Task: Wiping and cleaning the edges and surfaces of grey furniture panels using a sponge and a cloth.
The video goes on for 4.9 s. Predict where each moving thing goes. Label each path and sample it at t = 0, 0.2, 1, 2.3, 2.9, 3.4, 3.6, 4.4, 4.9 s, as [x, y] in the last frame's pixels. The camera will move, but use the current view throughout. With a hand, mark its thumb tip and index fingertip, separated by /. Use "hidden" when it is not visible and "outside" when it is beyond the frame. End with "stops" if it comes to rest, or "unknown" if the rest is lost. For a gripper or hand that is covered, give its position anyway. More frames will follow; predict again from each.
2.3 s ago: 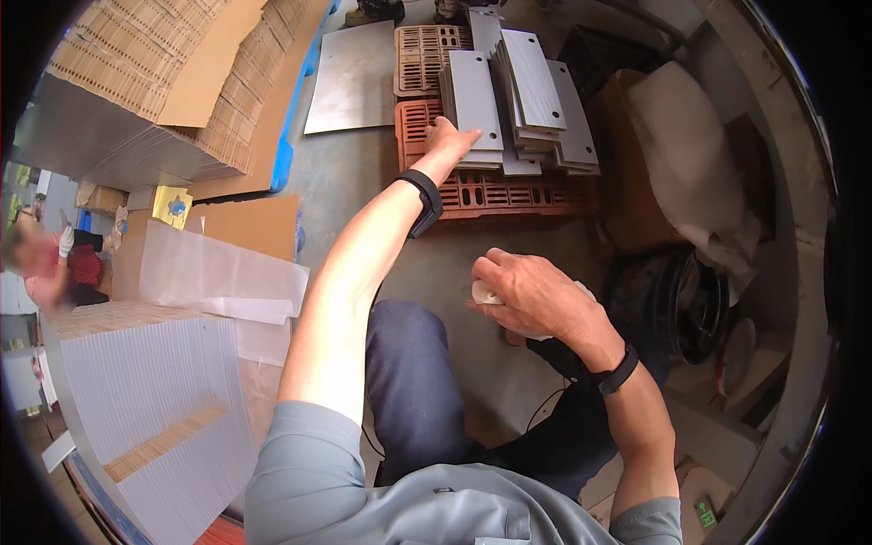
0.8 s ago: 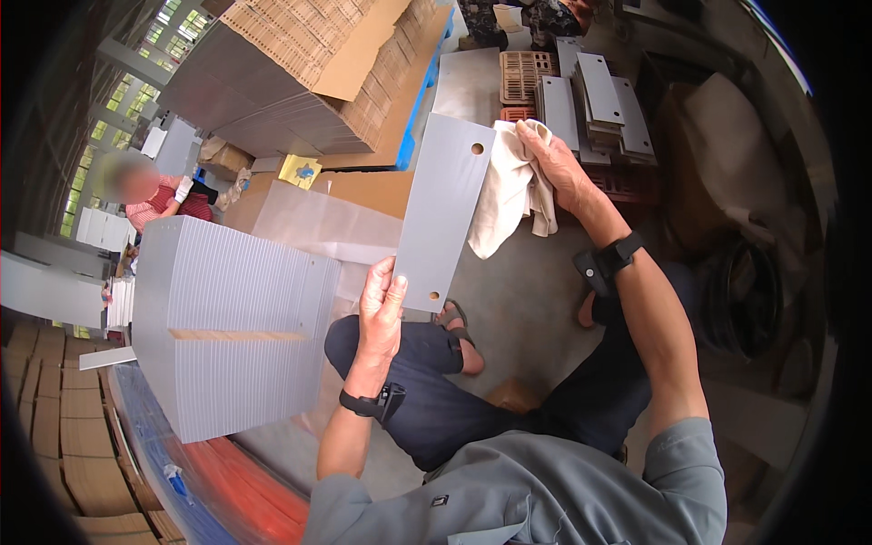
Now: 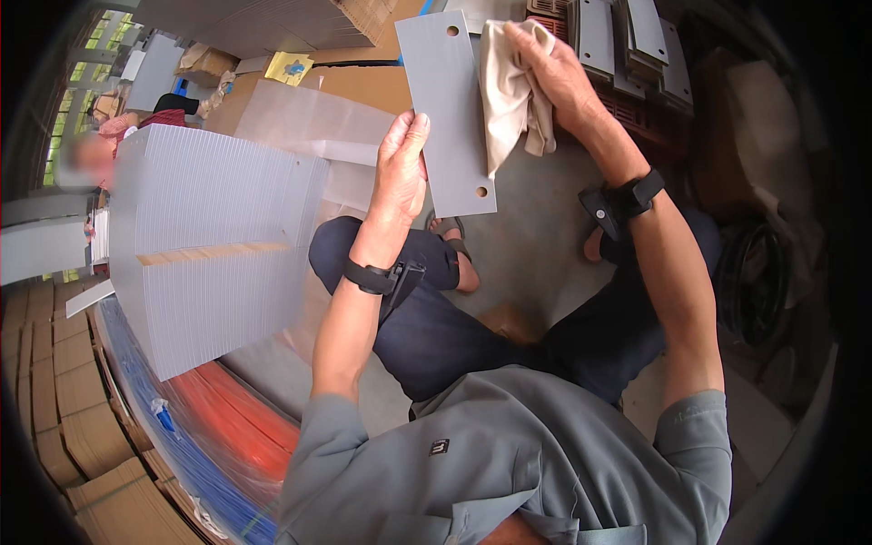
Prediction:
grey panel with two holes: [448, 116] [450, 118] [367, 127] [387, 138] [335, 190] [314, 165] [312, 159] [304, 156] [312, 165]
off-white cloth: [512, 93] [465, 45] [480, 130] [420, 204] [384, 96] [323, 91] stops
blue sponge block: [293, 68] [293, 68] [293, 68] [293, 68] [293, 68] [293, 68] [293, 68] [317, 79] [308, 91]
left hand: [425, 116]/[437, 108] [428, 114]/[437, 104] [366, 121]/[385, 106] [343, 132]/[404, 111] [307, 170]/[326, 164] [304, 155]/[310, 155] [308, 150]/[311, 153] [301, 151]/[303, 156] [308, 158]/[313, 160]
right hand: [505, 41]/[497, 46] [479, 53]/[474, 18] [504, 145]/[482, 116] [441, 254]/[412, 254] [378, 88]/[371, 73] [326, 77]/[332, 63] [313, 77]/[316, 63] [323, 70]/[314, 75] [312, 80]/[311, 87]

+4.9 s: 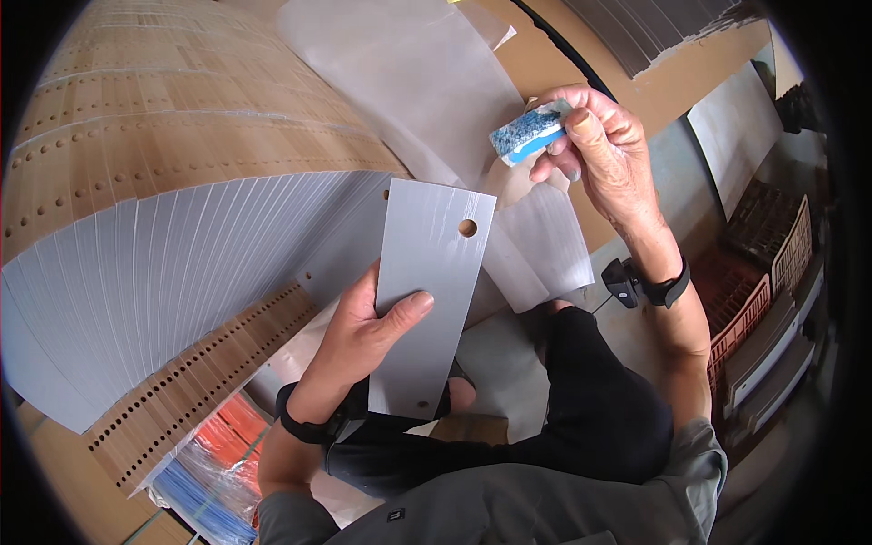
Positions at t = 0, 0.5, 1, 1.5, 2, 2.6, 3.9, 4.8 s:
grey panel with two holes: [425, 300] [449, 311] [453, 314] [456, 315] [455, 313] [460, 310] [449, 292] [402, 278]
blue sponge block: [529, 132] [490, 153] [479, 178] [479, 171] [479, 182] [508, 143] outside outside
left hand: [427, 294]/[424, 260] [457, 317]/[450, 278] [461, 320]/[454, 284] [461, 323]/[457, 289] [464, 319]/[459, 285] [471, 317]/[462, 276] [434, 288]/[429, 258] [372, 287]/[389, 275]
right hand: [562, 118]/[529, 105] [500, 167]/[488, 128] [485, 198]/[475, 156] [485, 194]/[475, 154] [487, 196]/[478, 151] [509, 169]/[504, 129] outside [486, 257]/[482, 241]

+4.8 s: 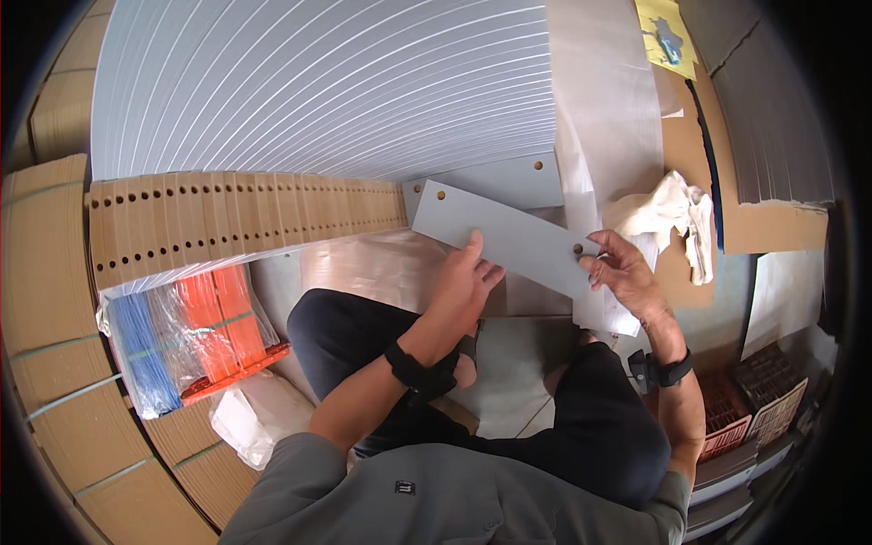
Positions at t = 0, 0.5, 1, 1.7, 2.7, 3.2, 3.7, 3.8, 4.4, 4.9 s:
grey panel with two holes: [507, 238] [475, 187] stops
off-white cloth: [668, 218] [668, 218] [668, 218] [653, 299] [582, 354] [642, 307] [616, 292] [604, 302] [631, 391] [587, 407]
left hand: [471, 232]/[483, 233] [458, 224]/[465, 228] [484, 240]/[484, 230] [585, 280]/[587, 241] [588, 364]/[605, 320] [614, 287]/[649, 287] [598, 296]/[637, 269] [599, 313]/[634, 283] [588, 371]/[604, 363] [586, 360]/[591, 335]
right hand: [581, 262]/[580, 249] [564, 180]/[565, 153] [573, 216]/[588, 173] [679, 308]/[686, 277] [618, 343]/[620, 279] [629, 327]/[672, 274] [585, 329]/[659, 255] [582, 335]/[632, 269] [604, 385]/[647, 340] unknown

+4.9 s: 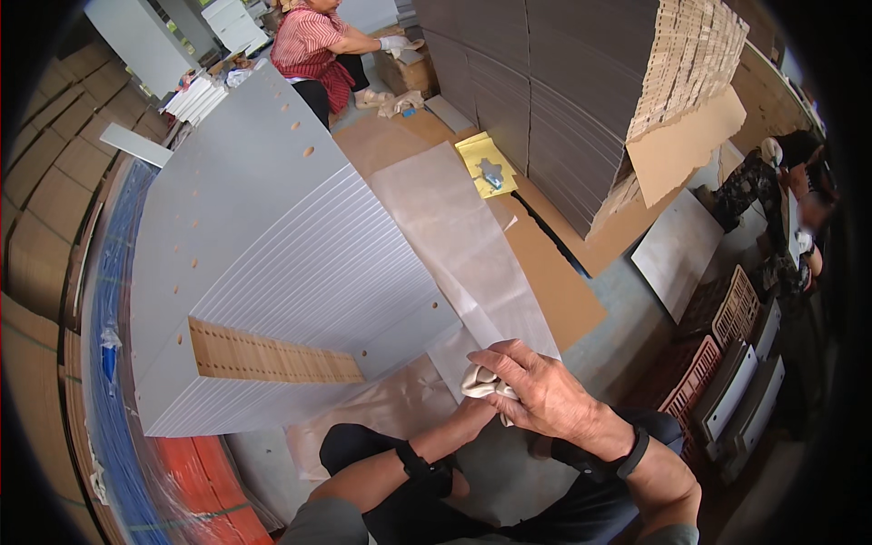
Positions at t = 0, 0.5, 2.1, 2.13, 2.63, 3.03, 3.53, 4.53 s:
off-white cloth: [496, 367] [483, 388] [475, 411] [474, 411] [475, 411] [474, 410] [471, 413] [443, 421]
left hand: [520, 388]/[518, 377] [516, 395]/[515, 387] [510, 413]/[510, 407] [509, 413]/[510, 408] [511, 415]/[512, 411] [514, 417]/[515, 412] [528, 437]/[528, 434] [579, 526]/[598, 512]

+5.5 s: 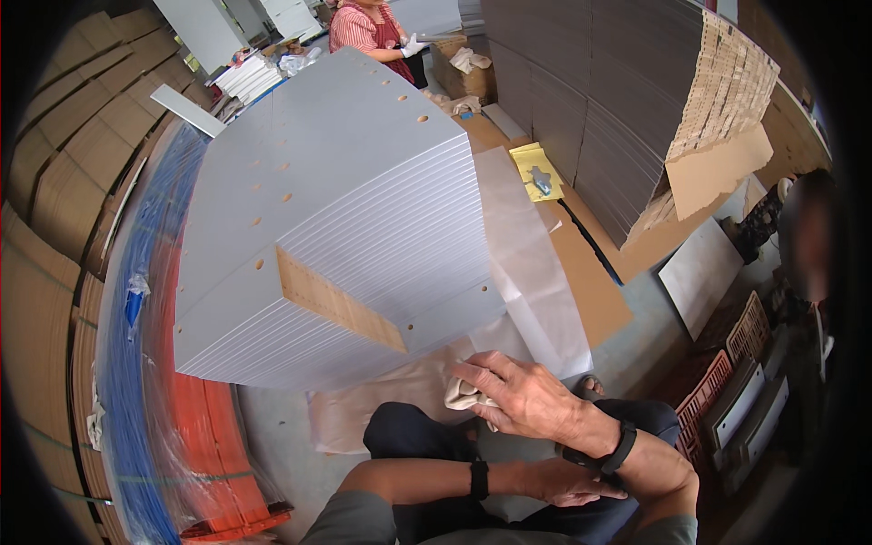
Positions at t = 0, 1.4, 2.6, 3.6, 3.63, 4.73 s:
off-white cloth: [466, 392] [553, 398] [644, 477] [733, 466] [732, 462] [691, 456]
grey panel with two holes: hidden [739, 405] [739, 405] [742, 418] stops
left hand: [595, 499]/[630, 493] outside [691, 473]/[684, 471] [711, 425]/[711, 415] [714, 430]/[715, 419] [670, 437]/[683, 399]
right hand: [478, 409]/[460, 370] [549, 409]/[558, 379] [635, 495]/[641, 481] [722, 474]/[747, 459] [721, 472]/[747, 457] [689, 446]/[700, 424]

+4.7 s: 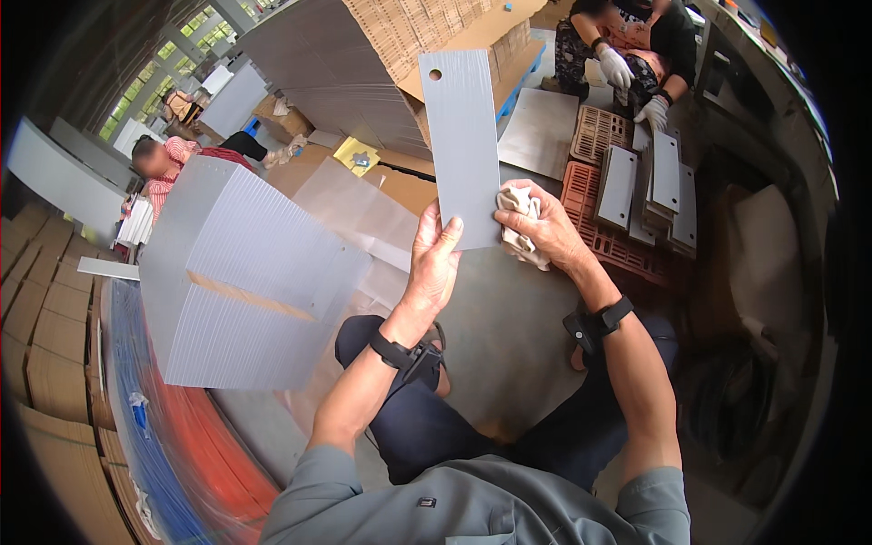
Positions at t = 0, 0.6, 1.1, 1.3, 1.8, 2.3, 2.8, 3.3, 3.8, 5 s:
off-white cloth: [520, 223] [482, 250] [468, 193] [449, 168] [454, 314] [493, 266] [469, 160] [484, 165] [428, 237] [470, 154]
grey panel with two holes: [463, 150] [406, 200] [415, 218] [461, 245] [397, 205] [390, 213] [462, 260] [472, 253] [425, 237] [446, 216]
left hand: [459, 219]/[454, 192] [374, 198]/[417, 178] [387, 203]/[435, 187] [428, 210]/[479, 210] [357, 191]/[408, 172] [371, 206]/[393, 199] [465, 254]/[491, 260] [450, 241]/[505, 254] [387, 225]/[437, 217] [400, 207]/[456, 203]
right hand: [498, 215]/[502, 198] [456, 249]/[458, 236] [461, 199]/[464, 167] [446, 174]/[439, 140] [459, 335]/[437, 321] [496, 273]/[486, 251] [472, 166]/[469, 151] [462, 171]/[475, 152] [434, 275]/[424, 255] [466, 168]/[467, 146]

